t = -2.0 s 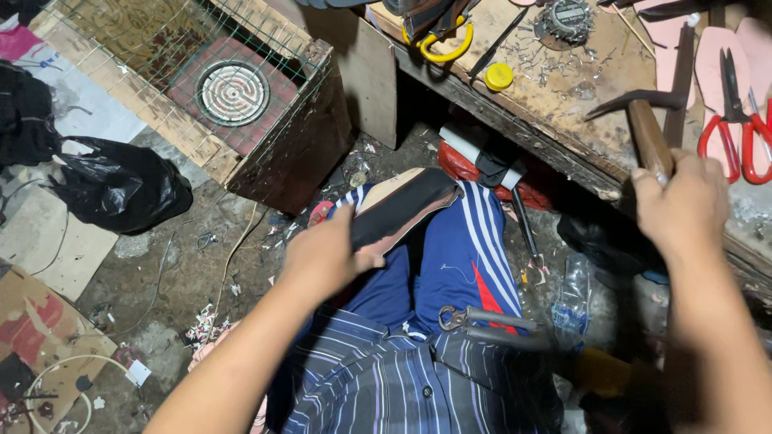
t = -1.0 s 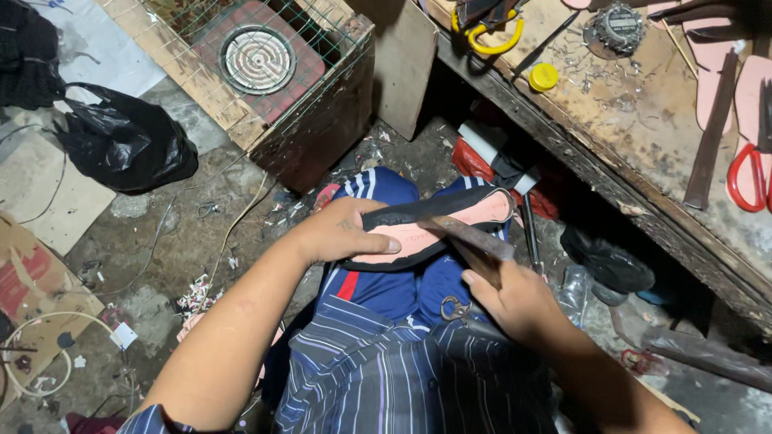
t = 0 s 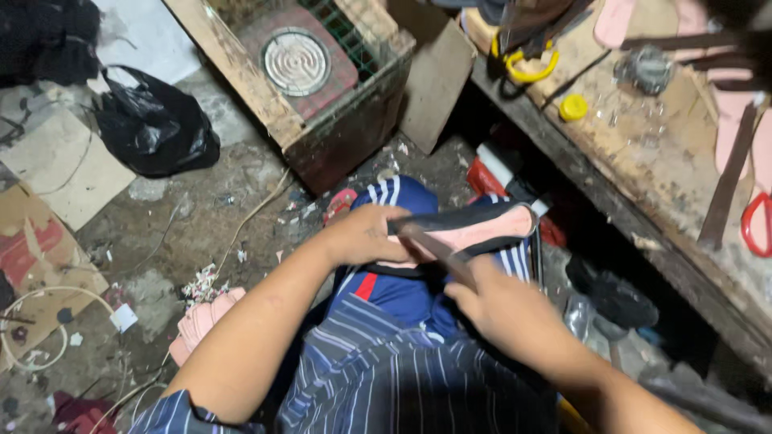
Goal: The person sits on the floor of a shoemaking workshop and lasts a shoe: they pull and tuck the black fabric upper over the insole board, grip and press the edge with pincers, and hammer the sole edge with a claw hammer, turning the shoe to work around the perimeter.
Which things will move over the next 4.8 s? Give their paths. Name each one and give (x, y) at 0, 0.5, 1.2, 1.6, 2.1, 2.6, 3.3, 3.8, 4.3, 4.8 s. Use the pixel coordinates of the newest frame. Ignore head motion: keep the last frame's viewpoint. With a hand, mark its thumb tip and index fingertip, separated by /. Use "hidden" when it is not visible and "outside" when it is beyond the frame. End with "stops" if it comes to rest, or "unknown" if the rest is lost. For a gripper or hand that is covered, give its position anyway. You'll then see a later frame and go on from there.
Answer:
black shoe on a wooden last: (452, 236) (437, 241) (448, 213) (457, 226) (446, 223) (447, 212) (421, 212) (419, 217) (453, 239) (462, 270)
wooden-handled hammer: (456, 263) (481, 262) (539, 242) (467, 259) (550, 247) (658, 206) (718, 222) stops
metal pincers with gray handles: (503, 329) (503, 329) (503, 329) (503, 329) (503, 329) (503, 329) (508, 329) (530, 346) (531, 341) (533, 332)
left hand: (414, 260)/(426, 239) (411, 260)/(417, 241) (401, 245)/(414, 202) (397, 260)/(407, 214) (402, 253)/(410, 210) (418, 237)/(437, 190) (378, 165)/(441, 184) (376, 173)/(437, 186) (421, 209)/(474, 215) (442, 245)/(469, 262)
right hand: (451, 289)/(465, 260) (480, 297)/(495, 288) (533, 281)/(539, 241) (473, 306)/(478, 261) (538, 289)/(558, 246) (638, 248)/(672, 205) (513, 346)/(509, 331) (531, 351)/(529, 334) (463, 347)/(461, 281) (470, 277)/(510, 203)

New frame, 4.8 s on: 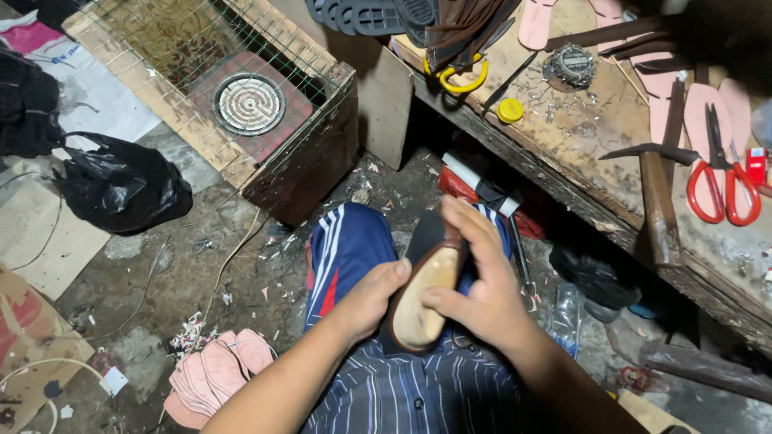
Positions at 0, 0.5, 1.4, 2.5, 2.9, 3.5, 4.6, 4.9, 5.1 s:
black shoe on a wooden last: (425, 283) (405, 298) (362, 289) (376, 287) (381, 276) (418, 278) (337, 202) (336, 203) (339, 212)
wooden-handled hammer: (659, 200) (659, 200) (659, 200) (445, 248) (642, 172) (640, 191) stops
metal pincers with gray handles: (473, 345) (473, 345) (473, 345) (473, 345) (473, 345) (493, 329) (330, 267) (328, 269) (332, 293)
left hand: (405, 261)/(437, 273) (386, 259)/(418, 256) (315, 210)/(336, 228) (352, 214)/(357, 230) (363, 222)/(380, 221) (373, 198)/(400, 218) (328, 140)/(329, 160) (327, 148)/(330, 162) (329, 161)/(338, 172)
right hand: (429, 290)/(452, 213) (389, 250)/(391, 228) (546, 206)/(573, 177) (462, 280)/(469, 280) (633, 200)/(672, 181) (489, 360)/(500, 336) (379, 244)/(333, 252) (374, 245)/(320, 259) (377, 266)/(333, 272)

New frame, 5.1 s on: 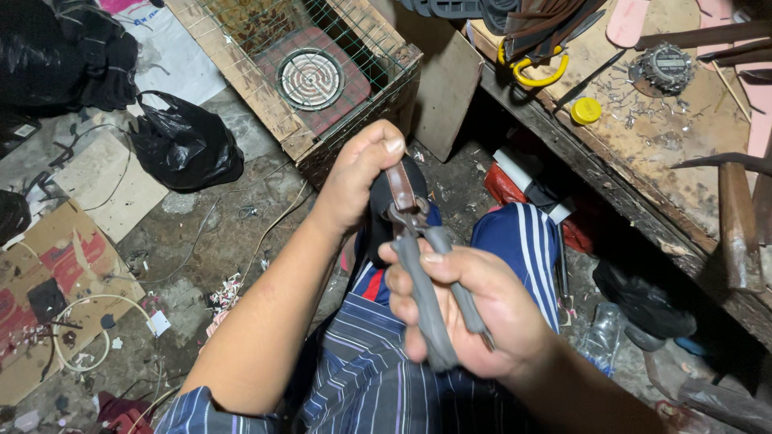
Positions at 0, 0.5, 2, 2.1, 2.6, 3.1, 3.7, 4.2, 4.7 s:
black shoe on a wooden last: (396, 195) (378, 176) (362, 205) (368, 210) (389, 214) (419, 222) (397, 196) (384, 205) (381, 222)
metal pincers with gray handles: (429, 275) (389, 250) (512, 236) (593, 182) (565, 185) (463, 267) (439, 201) (428, 232) (423, 273)
left hand: (394, 143)/(399, 155) (359, 106)/(375, 124) (325, 133)/(350, 139) (335, 145)/(359, 152) (393, 153)/(389, 167) (422, 183)/(408, 194) (394, 120)/(383, 154) (380, 128)/(372, 153) (380, 175)/(375, 183)
right hand: (433, 254)/(387, 254) (388, 241)/(364, 229) (502, 232)/(487, 228) (584, 151)/(567, 158) (539, 213)/(527, 189) (458, 293)/(451, 256) (453, 216)/(455, 165) (412, 244)/(415, 235) (400, 251)/(396, 262)

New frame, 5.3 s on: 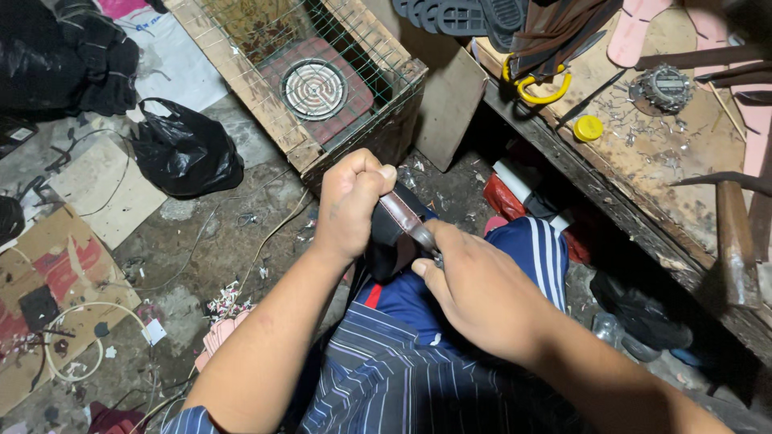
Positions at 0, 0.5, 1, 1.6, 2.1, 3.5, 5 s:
black shoe on a wooden last: (391, 235) (385, 230) (361, 222) (380, 233) (374, 243) (362, 242) (460, 246)
metal pincers with gray handles: (434, 253) (415, 244) (383, 249) (418, 284) (400, 248) (372, 257) (490, 324)
left hand: (384, 172)/(378, 190) (372, 174)/(385, 172) (361, 230)/(367, 188) (374, 243)/(383, 200) (373, 234)/(387, 209) (353, 243)/(359, 219) (409, 265)/(415, 239)
right hand: (420, 268)/(432, 238) (413, 254)/(440, 248) (389, 266)/(409, 254) (406, 277)/(390, 267) (402, 268)/(415, 254) (366, 268)/(393, 261) (490, 352)/(498, 330)

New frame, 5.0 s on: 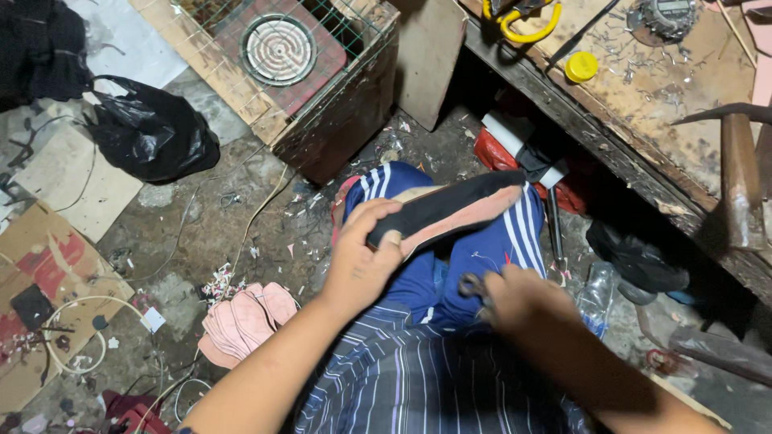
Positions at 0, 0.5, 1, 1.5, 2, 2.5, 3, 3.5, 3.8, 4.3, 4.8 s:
black shoe on a wooden last: (446, 211) (457, 235) (457, 218) (454, 213) (469, 208) (472, 215) (462, 216) (407, 219) (446, 255) (485, 267) (481, 269)
wooden-handled hammer: (739, 171) (737, 154) (555, 202) (545, 222) (435, 220) (462, 224) (564, 161) (704, 144) stops
metal pincers with gray handles: (480, 293) (519, 310) (519, 310) (519, 310) (519, 310) (519, 310) (519, 310) (519, 310) (572, 314) (573, 254) (573, 240)
left hand: (394, 236)/(398, 208) (399, 226)/(402, 214) (415, 246)/(402, 191) (417, 244)/(404, 189) (421, 243)/(408, 188) (421, 248)/(413, 193) (417, 254)/(405, 201) (385, 205)/(380, 145) (460, 221)/(464, 185) (527, 240)/(543, 200) (528, 235)/(540, 205)
right hand: (486, 315)/(493, 293) (690, 176)/(739, 158) (563, 234)/(559, 213) (511, 255)/(504, 241) (465, 259)/(465, 220) (478, 265)/(484, 246) (557, 205)/(577, 190) (549, 283)/(568, 266) (535, 321)/(541, 293) (548, 273)/(552, 235) (545, 262)/(554, 245)

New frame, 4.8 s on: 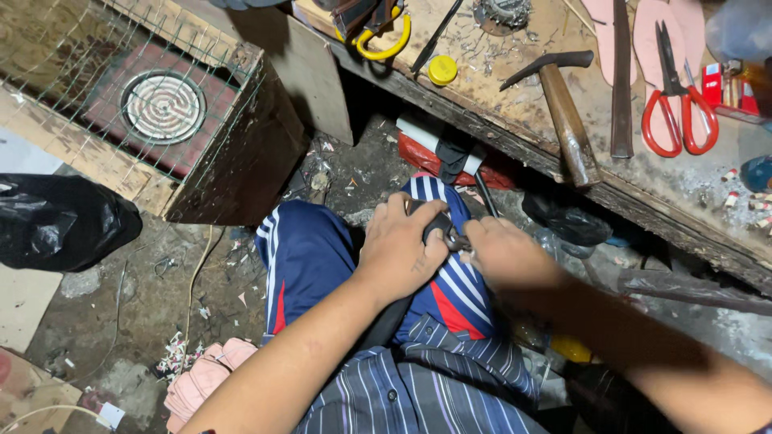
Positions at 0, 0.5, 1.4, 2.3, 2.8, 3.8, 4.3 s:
black shoe on a wooden last: (404, 283) (405, 283) (392, 313) (350, 317) (343, 318) (399, 271) (349, 242)
wooden-handled hammer: (566, 118) (566, 118) (566, 118) (566, 118) (566, 118) (564, 116) (537, 199)
metal pincers with gray handles: (462, 244) (471, 240) (433, 326) (415, 323) (395, 321) (451, 345) (451, 345)
left hand: (439, 239)/(443, 207) (446, 238)/(452, 215) (401, 321)/(399, 278) (363, 325)/(358, 287) (346, 314)/(344, 282) (422, 290)/(418, 212) (400, 270)/(409, 209)
right hand: (465, 258)/(470, 239) (463, 273)/(472, 264) (430, 350)/(430, 323) (409, 352)/(422, 323) (387, 350)/(379, 320) (552, 177)/(585, 142) (525, 235)/(522, 218)

